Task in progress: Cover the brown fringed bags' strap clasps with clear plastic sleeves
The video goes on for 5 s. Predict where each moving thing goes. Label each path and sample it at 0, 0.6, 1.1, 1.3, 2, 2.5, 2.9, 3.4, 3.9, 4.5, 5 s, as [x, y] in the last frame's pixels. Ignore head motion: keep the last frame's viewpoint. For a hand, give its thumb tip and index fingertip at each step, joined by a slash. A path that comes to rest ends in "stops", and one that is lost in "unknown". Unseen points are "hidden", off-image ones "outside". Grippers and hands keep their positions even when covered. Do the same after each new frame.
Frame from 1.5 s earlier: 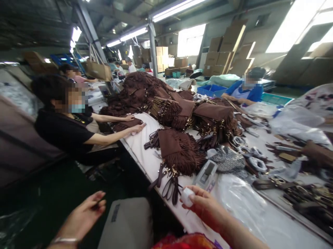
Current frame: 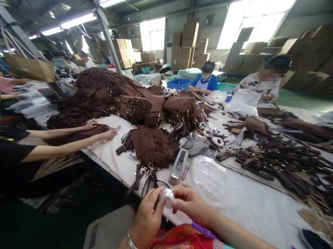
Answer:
small clear tape roll: [166, 198] [171, 204] [171, 209] [172, 210] [175, 213] [180, 204] [179, 203] [179, 204] [179, 205] [176, 205] [171, 198]
black tape dispenser core: hidden hidden hidden hidden [162, 210] [161, 204] [163, 205] [171, 206] [173, 206] [172, 207] [171, 203]
left hand: [164, 200]/[165, 190] [166, 204]/[171, 194] [166, 209]/[172, 199] [166, 210]/[173, 203] [168, 218]/[169, 196] [160, 205]/[162, 196] [160, 205]/[162, 194] [170, 210]/[173, 202] [169, 211]/[173, 209] [168, 205]/[170, 192] [169, 204]/[169, 193]
right hand: [172, 203]/[168, 202] [174, 220]/[172, 208] [173, 230]/[176, 218] [175, 231]/[177, 217] [179, 225]/[169, 204] [181, 212]/[176, 197] [180, 212]/[176, 195] [179, 214]/[175, 195] [177, 218]/[173, 195] [179, 213]/[170, 196] unknown

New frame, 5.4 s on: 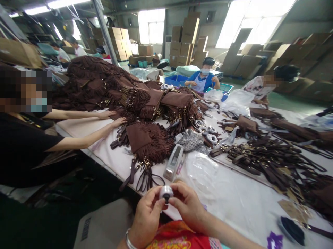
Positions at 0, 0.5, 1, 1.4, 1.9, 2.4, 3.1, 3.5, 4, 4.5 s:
small clear tape roll: [166, 193] [164, 190] [162, 193] [155, 212] [149, 208] [177, 171] [177, 150] stops
black tape dispenser core: [166, 198] [165, 194] [162, 196] [153, 218] [147, 212] [179, 168] hidden hidden hidden hidden
left hand: [164, 198]/[165, 189] [164, 191]/[164, 187] [161, 196]/[163, 189] [150, 216]/[155, 207] [144, 210]/[149, 202] [180, 172]/[177, 164] [175, 155]/[181, 152] [175, 151]/[181, 149] [176, 150]/[179, 150] [175, 155]/[178, 151]
right hand: [171, 201]/[168, 194] [169, 194]/[168, 192] [166, 198]/[162, 192] [158, 214]/[153, 213] [151, 209]/[148, 209] [184, 177]/[184, 167] [198, 180]/[195, 179] [184, 172]/[181, 170] [177, 171]/[174, 168] [182, 182]/[180, 180]

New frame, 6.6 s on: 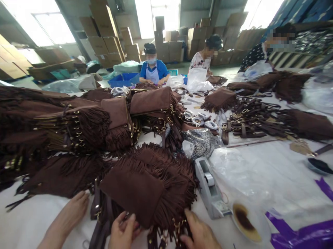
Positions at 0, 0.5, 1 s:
left hand: [130, 215]/[128, 213] [150, 241]/[150, 241] outside
right hand: [188, 238]/[183, 213] [193, 213]/[186, 204] outside

